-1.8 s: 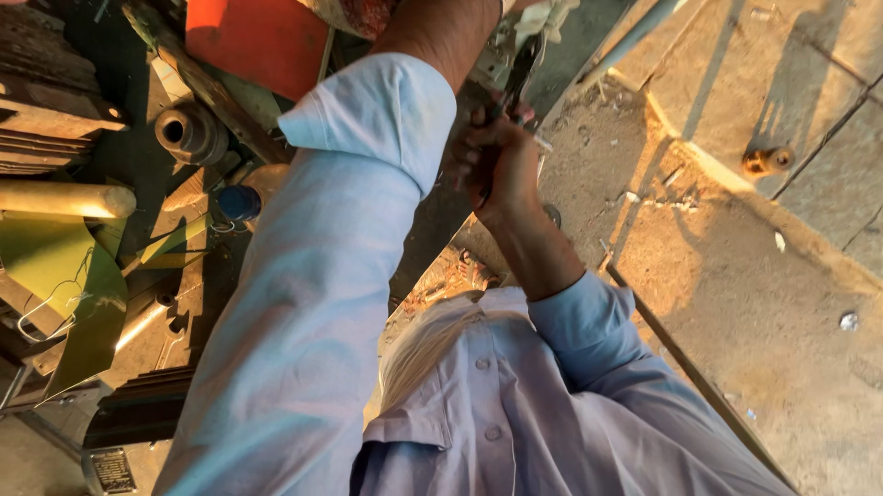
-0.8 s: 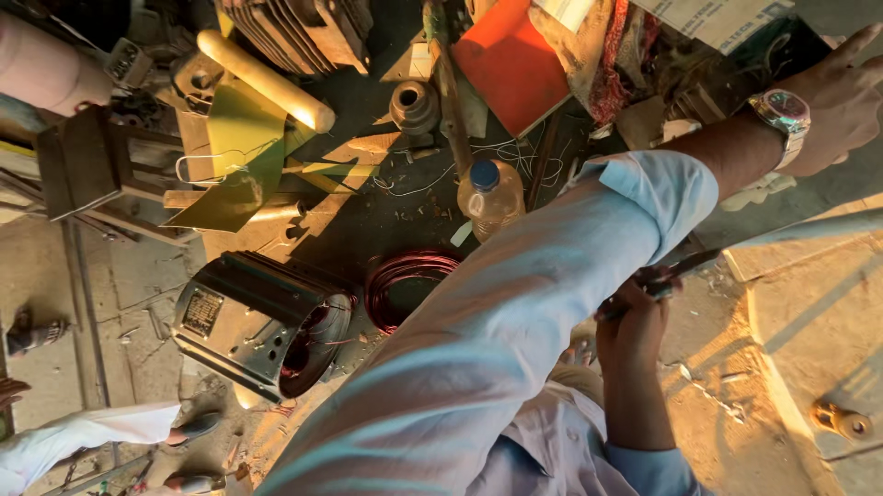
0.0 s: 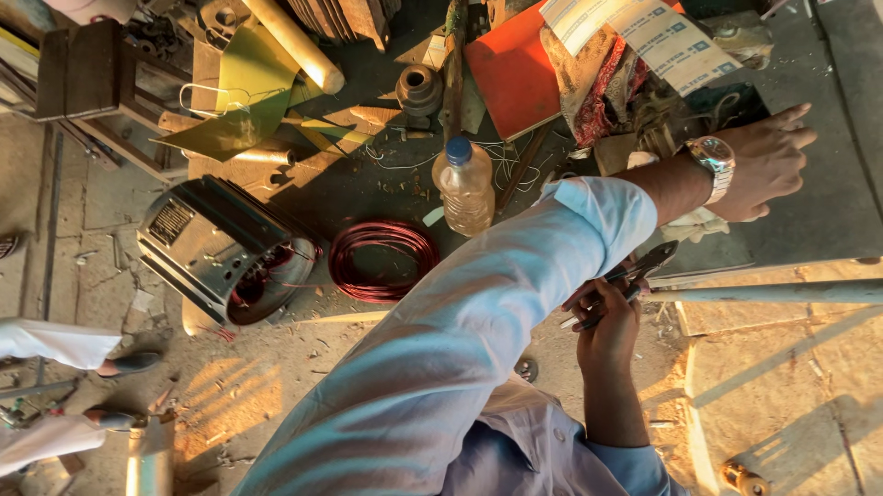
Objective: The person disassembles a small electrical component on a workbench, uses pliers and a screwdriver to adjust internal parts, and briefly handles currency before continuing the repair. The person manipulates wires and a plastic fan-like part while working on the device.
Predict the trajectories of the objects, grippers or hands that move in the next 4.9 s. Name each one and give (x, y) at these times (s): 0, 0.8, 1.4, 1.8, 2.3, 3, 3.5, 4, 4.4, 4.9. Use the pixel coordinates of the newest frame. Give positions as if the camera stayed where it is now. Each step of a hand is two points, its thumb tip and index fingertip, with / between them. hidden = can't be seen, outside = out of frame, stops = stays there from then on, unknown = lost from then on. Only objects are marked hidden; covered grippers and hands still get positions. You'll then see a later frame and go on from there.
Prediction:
red and black handled pliers: (628, 280) (620, 271) (632, 288) (618, 284) (609, 285) (620, 287) (614, 287) (615, 284) (607, 289) (608, 296)
left hand: (760, 205)/(753, 181) (761, 199)/(756, 170) (776, 219)/(799, 190) (770, 204)/(792, 182) (775, 215)/(809, 197) (778, 207)/(793, 204) (774, 215)/(788, 214) (762, 219)/(780, 210) (751, 228)/(769, 212) (717, 248)/(721, 243)
right hand: (601, 280)/(606, 287) (596, 273)/(600, 272) (598, 285)/(605, 288) (581, 285)/(595, 276) (585, 284)/(586, 285) (587, 284)/(592, 287) (584, 288)/(583, 293) (586, 284)/(590, 280) (579, 286)/(587, 287) (584, 300)/(597, 288)

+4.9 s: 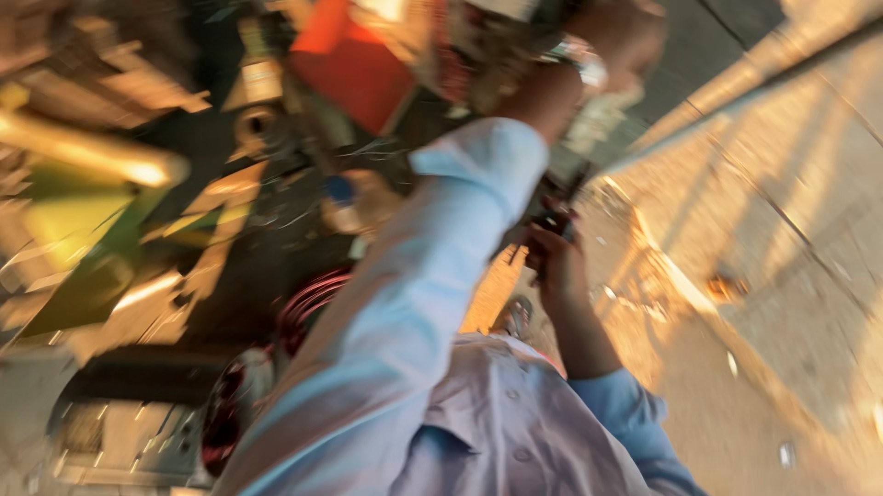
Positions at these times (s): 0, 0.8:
red and black handled pliers: (559, 209) (573, 177)
left hand: (635, 78)/(635, 72) (609, 108)/(605, 106)
right hand: (539, 230)/(546, 206) (569, 180)/(553, 162)

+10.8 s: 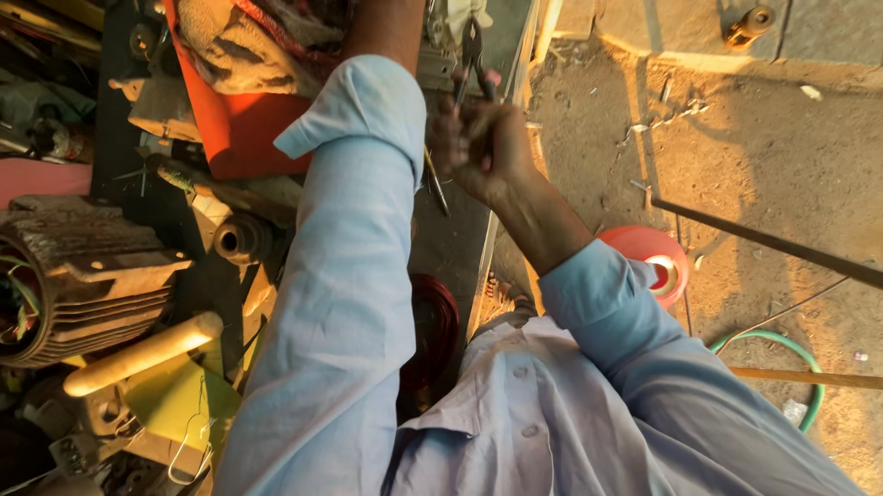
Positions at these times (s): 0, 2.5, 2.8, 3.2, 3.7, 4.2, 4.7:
red and black handled pliers: (472, 72) (645, 127) (703, 76) (697, 72) (696, 61) (694, 39) (680, 33)
green handled screwdriver: (428, 163) (428, 163) (428, 163) (428, 163) (428, 163) (459, 204) (536, 259)
right hand: (477, 127)/(472, 113) (643, 170)/(637, 151) (697, 129)/(691, 118) (700, 124)/(690, 107) (699, 111)/(687, 96) (702, 89)/(690, 79) (698, 73)/(695, 68)

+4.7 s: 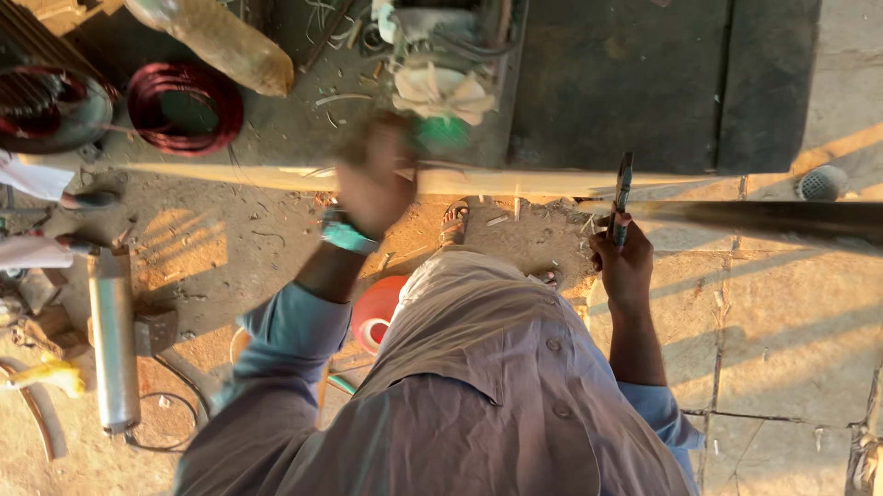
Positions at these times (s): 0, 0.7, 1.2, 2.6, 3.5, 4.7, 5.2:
red and black handled pliers: (622, 204) (631, 209) (630, 215) (668, 177) (651, 156) (650, 161) (630, 167)
green handled screwdriver: (408, 135) (542, 132) (541, 115) (547, 104) stops
left hand: (422, 146)/(410, 122) (584, 170)/(559, 128) (577, 146)/(559, 110) (567, 108)/(563, 95) (561, 113)/(561, 100) (555, 111)/(556, 102) (560, 106)/(561, 95)
right hand: (595, 234)/(598, 230) (604, 240)/(609, 229) (602, 246)/(605, 231) (621, 181)/(642, 170) (600, 190)/(618, 175) (596, 195)/(616, 179) (588, 191)/(605, 181)

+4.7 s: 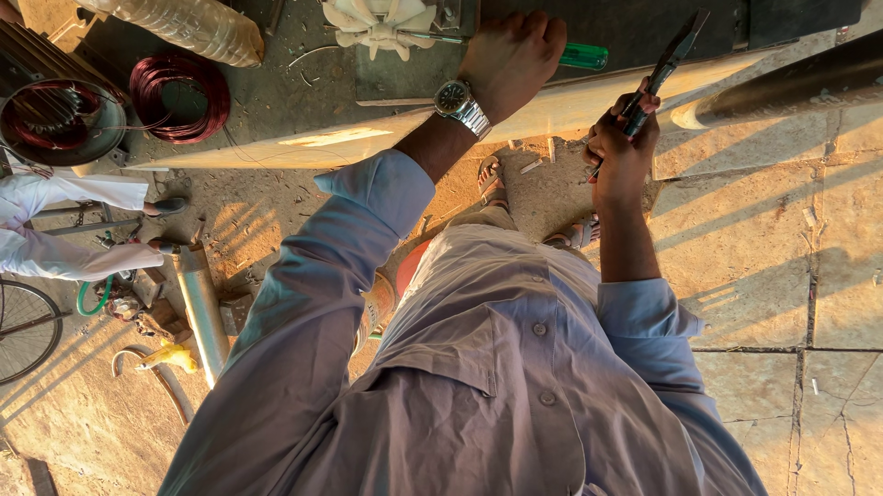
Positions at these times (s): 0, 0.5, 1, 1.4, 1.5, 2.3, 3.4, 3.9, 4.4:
red and black handled pliers: (654, 84) (633, 96) (643, 94) (642, 77) (645, 76) (638, 86) (620, 97) (611, 93) (610, 93)
left hand: (539, 49)/(538, 38) (544, 41)/(541, 29) (548, 56)/(549, 33) (544, 55)/(540, 46) (542, 56)/(540, 43) (542, 52)/(536, 44) (544, 74)/(541, 56) (523, 53)/(520, 47) (523, 46)/(520, 42)
right hand: (598, 136)/(618, 113) (590, 132)/(607, 117) (594, 124)/(620, 96) (598, 131)/(609, 109) (600, 127)/(613, 107) (595, 130)/(609, 115) (581, 140)/(593, 123) (580, 154)/(585, 110) (581, 149)/(582, 119)

